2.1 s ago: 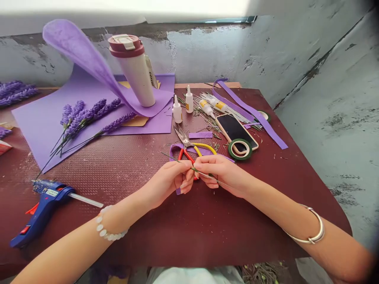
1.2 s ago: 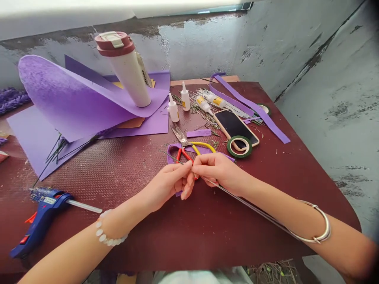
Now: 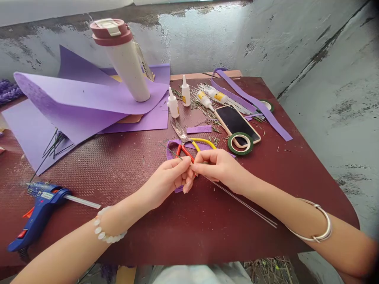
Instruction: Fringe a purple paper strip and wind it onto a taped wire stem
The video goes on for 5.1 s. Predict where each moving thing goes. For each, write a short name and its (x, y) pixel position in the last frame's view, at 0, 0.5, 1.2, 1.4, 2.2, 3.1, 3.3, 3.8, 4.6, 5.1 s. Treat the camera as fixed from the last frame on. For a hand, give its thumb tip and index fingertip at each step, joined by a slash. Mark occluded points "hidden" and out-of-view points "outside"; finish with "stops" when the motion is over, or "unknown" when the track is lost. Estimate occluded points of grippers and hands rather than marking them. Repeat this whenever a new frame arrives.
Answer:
wire stem partly wrapped in green tape: (221, 188) (213, 177) (219, 169) (219, 171) (225, 187) (218, 177) (219, 180) (210, 190) (217, 178) (210, 175)
left hand: (193, 157)/(190, 179) (193, 161)/(191, 175) (193, 159)/(197, 173) (194, 159)/(198, 173) (193, 161)/(196, 174) (192, 159)/(190, 174) (193, 161)/(191, 174) (194, 160)/(190, 176) (193, 158)/(192, 175) (192, 163)/(193, 179)
right hand: (189, 168)/(198, 173) (190, 163)/(198, 174) (194, 162)/(201, 172) (194, 163)/(203, 173) (193, 164)/(202, 175) (194, 164)/(204, 171) (193, 165)/(202, 172) (193, 170)/(198, 177) (193, 166)/(200, 172) (192, 165)/(198, 176)

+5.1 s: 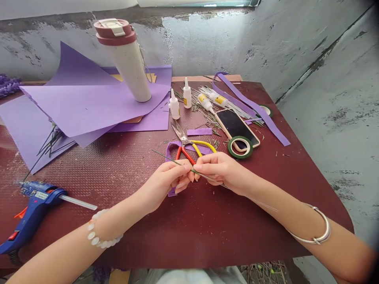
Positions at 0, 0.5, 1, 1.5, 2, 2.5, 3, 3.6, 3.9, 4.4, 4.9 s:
wire stem partly wrapped in green tape: (210, 178) (213, 175) (213, 183) (211, 183) (212, 182) (207, 181) (207, 185) (198, 178) (196, 177) (205, 177) (201, 176)
left hand: (193, 165)/(193, 182) (191, 161)/(195, 176) (192, 164)/(191, 180) (191, 167)/(194, 181) (189, 159)/(191, 176) (192, 164)/(186, 181) (192, 168)/(186, 182) (193, 164)/(181, 185) (192, 166)/(186, 184) (192, 165)/(189, 182) (191, 167)/(192, 180)
right hand: (192, 168)/(198, 179) (192, 166)/(202, 175) (192, 166)/(200, 177) (192, 168)/(207, 180) (192, 169)/(201, 177) (190, 167)/(199, 177) (190, 175)/(201, 180) (190, 174)/(194, 180) (190, 171)/(201, 181) (191, 171)/(199, 178) (190, 167)/(199, 178)

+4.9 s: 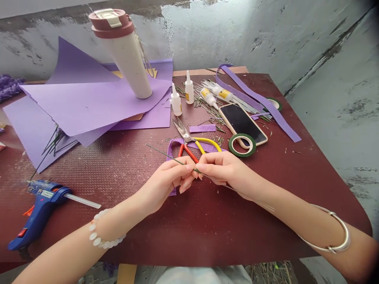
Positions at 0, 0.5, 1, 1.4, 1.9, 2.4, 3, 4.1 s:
wire stem partly wrapped in green tape: (205, 175) (208, 171) (207, 180) (202, 176) (199, 173) (197, 171) stops
left hand: (194, 166)/(195, 179) (195, 160)/(198, 177) (197, 163)/(192, 187) (195, 165)/(192, 185) (194, 166)/(194, 182) (198, 162)/(194, 179) (197, 166)/(196, 177) (196, 165)/(194, 175)

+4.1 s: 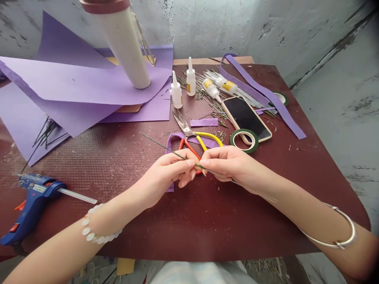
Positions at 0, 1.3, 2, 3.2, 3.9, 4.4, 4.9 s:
wire stem partly wrapped in green tape: (200, 166) (199, 161) (199, 169) (195, 161) (195, 164) (196, 163) (191, 163)
left hand: (198, 161)/(196, 172) (199, 158)/(201, 173) (196, 159)/(191, 180) (198, 161)/(199, 178) (198, 157)/(194, 178) (197, 159)/(196, 172) (196, 157)/(191, 176)
right hand: (199, 162)/(207, 173) (201, 160)/(208, 171) (196, 167)/(200, 175) (203, 160)/(222, 171) (196, 166)/(207, 176) (201, 166)/(213, 173) (199, 171)/(207, 178)

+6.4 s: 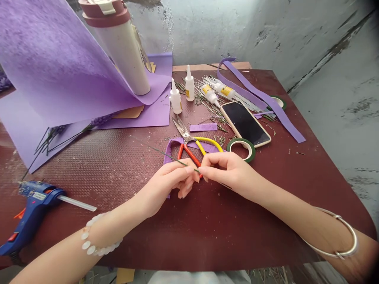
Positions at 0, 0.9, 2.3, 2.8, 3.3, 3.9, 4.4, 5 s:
wire stem partly wrapped in green tape: (192, 168) (189, 165) (191, 171) (185, 167) (178, 163) (185, 169) (177, 170) (178, 166)
left hand: (196, 167)/(194, 185) (194, 164)/(192, 184) (194, 170)/(185, 183) unknown
right hand: (197, 172)/(208, 181) (198, 174)/(205, 184) (194, 172)/(199, 182) unknown

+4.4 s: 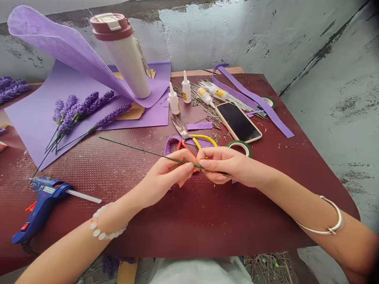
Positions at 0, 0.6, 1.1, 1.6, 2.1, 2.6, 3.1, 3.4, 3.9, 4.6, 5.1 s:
wire stem partly wrapped in green tape: (175, 160) (176, 157) (178, 158) (179, 155) (178, 160) (182, 155) (178, 159) (180, 155) (177, 158) (176, 154) (175, 159)
left hand: (194, 165)/(197, 173) (195, 159)/(196, 169) (193, 161)/(192, 182) (193, 159)/(189, 177) (192, 163)/(190, 176) (196, 160)/(191, 179) (191, 163)/(194, 178) (192, 155)/(193, 174) (187, 159)/(191, 175) (194, 156)/(187, 178) (193, 161)/(190, 179)
right hand: (199, 163)/(207, 168) (198, 160)/(206, 169) (194, 169)/(200, 176) (195, 167)/(203, 173) (194, 167)/(201, 177) (194, 167)/(200, 176) (194, 166)/(202, 175) (194, 167)/(203, 172) (192, 168)/(201, 175) (197, 169)/(201, 174) (193, 171)/(199, 176)

